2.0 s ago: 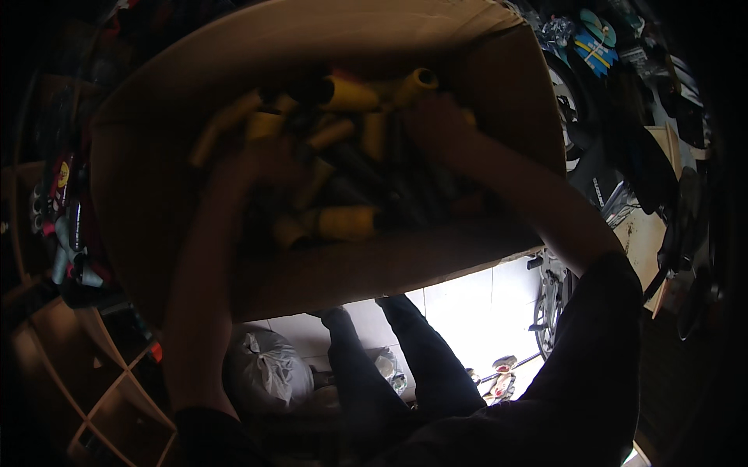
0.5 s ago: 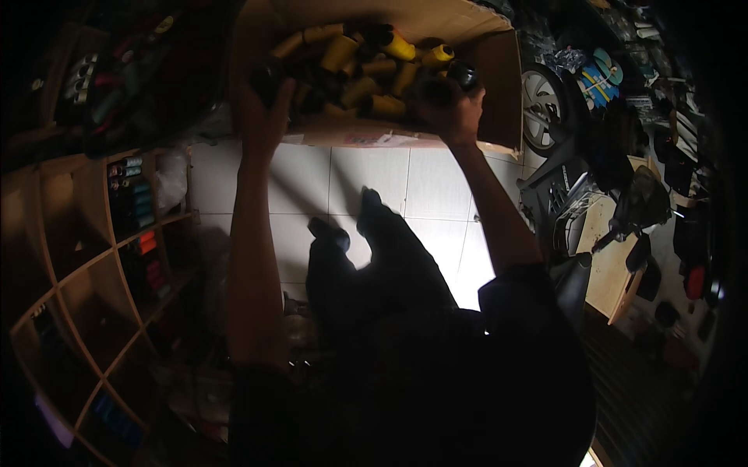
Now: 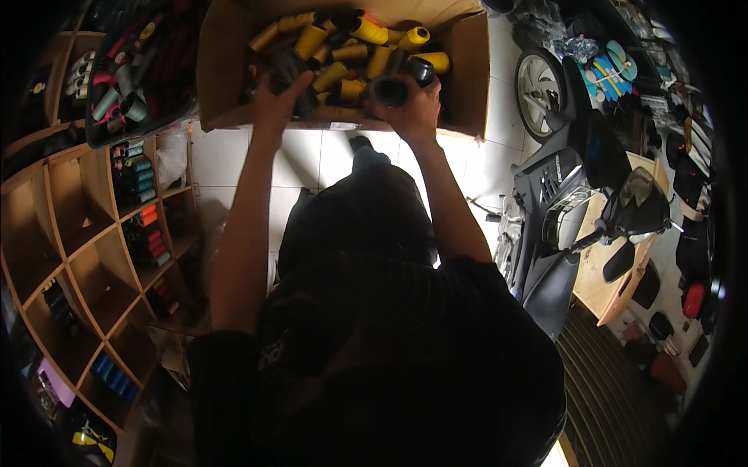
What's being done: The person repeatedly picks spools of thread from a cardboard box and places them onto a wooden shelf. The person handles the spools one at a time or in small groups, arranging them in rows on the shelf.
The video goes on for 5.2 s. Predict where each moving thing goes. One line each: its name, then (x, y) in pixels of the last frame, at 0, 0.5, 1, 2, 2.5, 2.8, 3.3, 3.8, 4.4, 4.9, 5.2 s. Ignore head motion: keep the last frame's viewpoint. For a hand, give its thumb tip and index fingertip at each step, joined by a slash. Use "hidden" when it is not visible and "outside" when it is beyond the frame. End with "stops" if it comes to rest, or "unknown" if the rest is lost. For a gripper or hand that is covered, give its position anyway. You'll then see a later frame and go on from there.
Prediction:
black thread spool with red logo: (289, 72) (314, 73) (198, 179) (88, 355) (66, 326) (58, 311) (52, 302) stops
gray thread spool: (392, 91) (409, 92) (282, 96) (101, 262) (57, 294) (51, 291) (47, 280) (45, 279) (43, 270) stops
black thread spool with yellow label: (418, 72) hidden hidden hidden hidden hidden (41, 287) hidden hidden hidden hidden
left hand: (313, 74)/(284, 65) (341, 80)/(315, 68) (218, 146)/(233, 131) (98, 318)/(99, 312) (65, 306)/(67, 319) (60, 294)/(56, 303) (57, 280)/(55, 290) (58, 275)/(59, 276) (58, 277)/(53, 276) (60, 278)/(61, 276) (60, 279)/(63, 278)
right hand: (369, 106)/(397, 78) (398, 95)/(419, 77) (301, 102)/(287, 104) (101, 268)/(100, 258) (66, 298)/(55, 283) (60, 293)/(52, 279) (56, 281)/(48, 270) (53, 277)/(49, 269) (52, 268)/(51, 263) (51, 269)/(42, 261) (51, 275)/(38, 272)

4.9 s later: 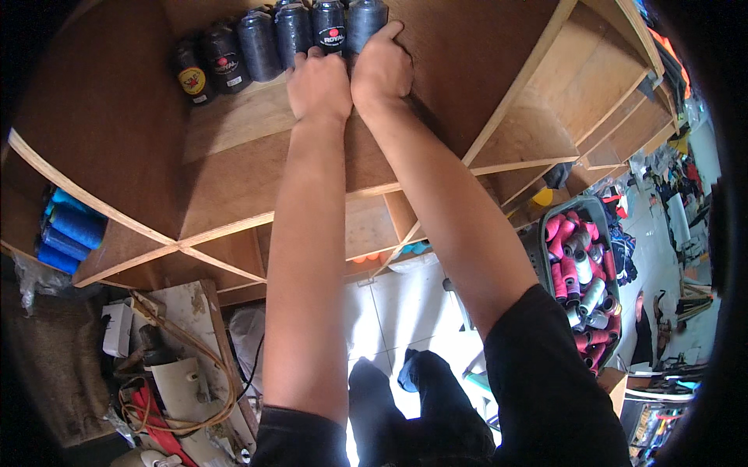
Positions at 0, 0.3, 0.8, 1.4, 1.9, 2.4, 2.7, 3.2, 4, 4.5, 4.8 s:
black thread spool with red logo: (330, 26) (332, 25) (344, 32) stops
gray thread spool: (366, 23) (373, 20) (371, 17) (565, 286) outside outside outside hidden hidden hidden hidden
black thread spool with red logo: hidden hidden hidden hidden hidden hidden hidden hidden hidden (572, 434) (589, 442)
black thread spool with red logo: hidden hidden hidden hidden hidden hidden hidden hidden (525, 459) (548, 460) (585, 466)
left hand: (336, 67)/(333, 70) (334, 68)/(327, 74) (335, 70)/(325, 73) (419, 139)/(413, 107) outside outside/(564, 466) (529, 458)/(538, 450) (517, 415)/(533, 389) (514, 409)/(526, 392) (570, 447)/(568, 430) (588, 449)/(583, 440)
right hand: (363, 49)/(390, 32) (350, 44)/(375, 8) (350, 22)/outside (537, 341)/(599, 268) outside outside (552, 466)/outside (536, 466)/outside outside/(522, 465) (551, 462)/(548, 460) outside/(590, 458)

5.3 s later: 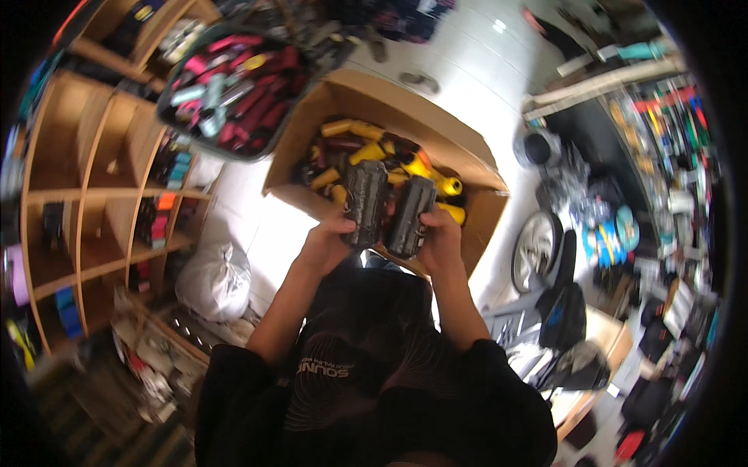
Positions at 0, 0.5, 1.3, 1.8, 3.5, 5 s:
black thread spool with red logo: (365, 203) (243, 283) (162, 298) (139, 286) hidden hidden
black thread spool with red logo: (410, 217) (275, 272) (152, 259) (66, 206) (63, 183) hidden
left hand: (348, 224)/(377, 198) (242, 309)/(253, 267) (164, 311)/(167, 292) (139, 293)/(143, 282) (63, 243)/(62, 243) (109, 242)/(106, 240)
right hand: (427, 219)/(398, 187) (276, 267)/(252, 255) (141, 265)/(143, 251) (66, 216)/(67, 202) (68, 188)/(66, 183) (228, 233)/(230, 231)

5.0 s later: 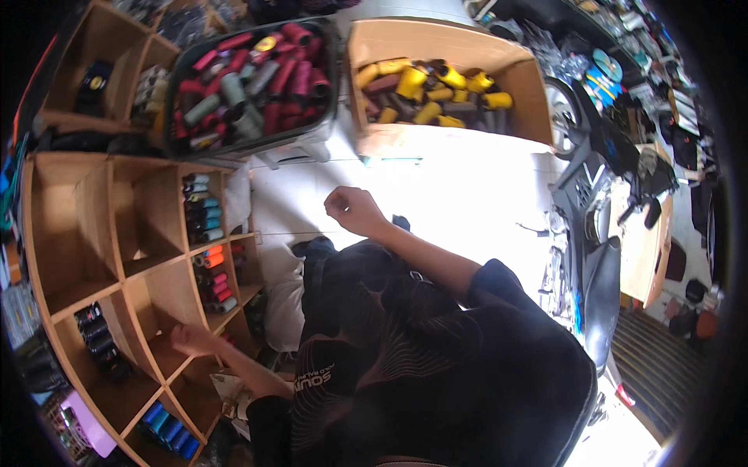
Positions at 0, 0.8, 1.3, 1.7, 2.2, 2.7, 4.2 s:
black thread spool with red logo: hidden hidden hidden hidden (444, 164) (440, 160) (467, 117)
black thread spool: hidden hidden hidden hidden hidden (472, 129) (473, 109)
left hand: (179, 326)/(174, 327) (414, 151)/(412, 131) (435, 133)/(426, 127) (467, 137)/(459, 128) (436, 166)/(429, 162) (441, 165)/(425, 156) (460, 92)/(468, 101)
right hand: (328, 210)/(328, 208) (500, 159)/(498, 156) (493, 127)/(496, 128) (459, 140)/(470, 128) (471, 142)/(463, 132) (478, 139)/(474, 122) (474, 109)/(466, 103)

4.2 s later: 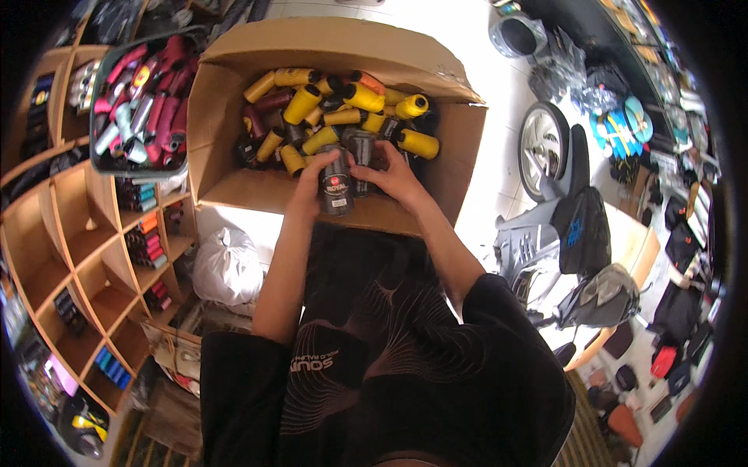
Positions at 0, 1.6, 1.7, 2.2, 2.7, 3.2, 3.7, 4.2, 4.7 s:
black thread spool with red logo: (335, 182) (238, 332) (228, 323) (154, 301) (97, 341) (74, 327) (74, 320) stops
black thread spool: (361, 162) (201, 277) (189, 260) (145, 253) (78, 296) (68, 305) stops
left hand: (332, 149)/(346, 159) (223, 342)/(225, 326) (217, 332)/(218, 319) (150, 300)/(150, 301) (92, 336)/(91, 343) (73, 324)/(68, 338) (74, 314)/(71, 328) (79, 308)/(82, 313) (76, 308)/(78, 323)
right hand: (352, 171)/(364, 147) (195, 288)/(196, 275) (186, 270)/(186, 259) (143, 258)/(141, 249) (75, 301)/(74, 295) (61, 311)/(54, 302) (70, 308)/(60, 297) (75, 301)/(65, 295) (75, 301)/(66, 294)

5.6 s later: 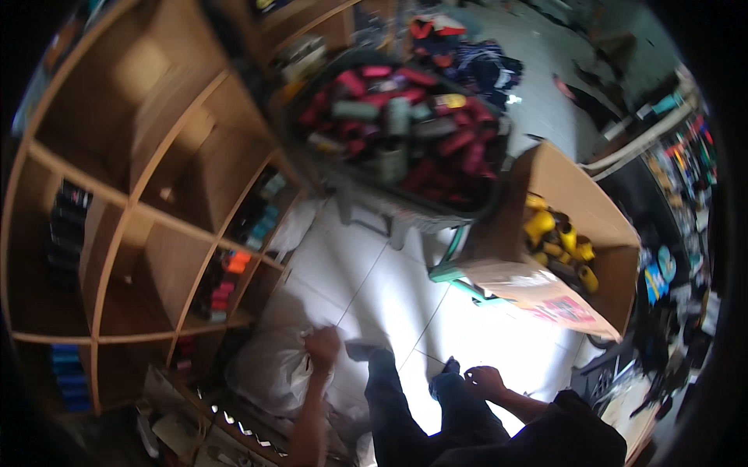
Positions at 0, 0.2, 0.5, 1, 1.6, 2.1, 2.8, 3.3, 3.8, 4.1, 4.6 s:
yellow thread spool: (587, 278) (587, 278) (587, 278) (587, 278) (574, 281) (557, 306) (578, 301) stops
black thread spool with red logo: hidden hidden hidden hidden hidden hidden hidden (524, 259) (528, 257) (525, 250) (531, 244)
dark gray thread spool: hidden hidden hidden hidden hidden hidden hidden hidden (564, 279) (571, 278) (584, 276)
left hand: (339, 336)/(339, 342) (516, 404)/(518, 399) (543, 402)/(544, 396) (542, 328)/(549, 316) (516, 309)/(524, 298) (530, 274)/(510, 265) (475, 266)/(468, 248) (538, 267)/(513, 252) (536, 267)/(516, 249) (535, 263)/(513, 247) (541, 257)/(519, 237)
right hand: (464, 379)/(468, 379) (513, 396)/(512, 397) (546, 413)/(542, 414) (587, 357)/(587, 356) (566, 298)/(575, 278) (549, 316)/(554, 306) (561, 322)/(558, 323) (559, 283)/(571, 271) (556, 279)/(568, 274) (563, 283)/(578, 275) (589, 286)/(587, 284)

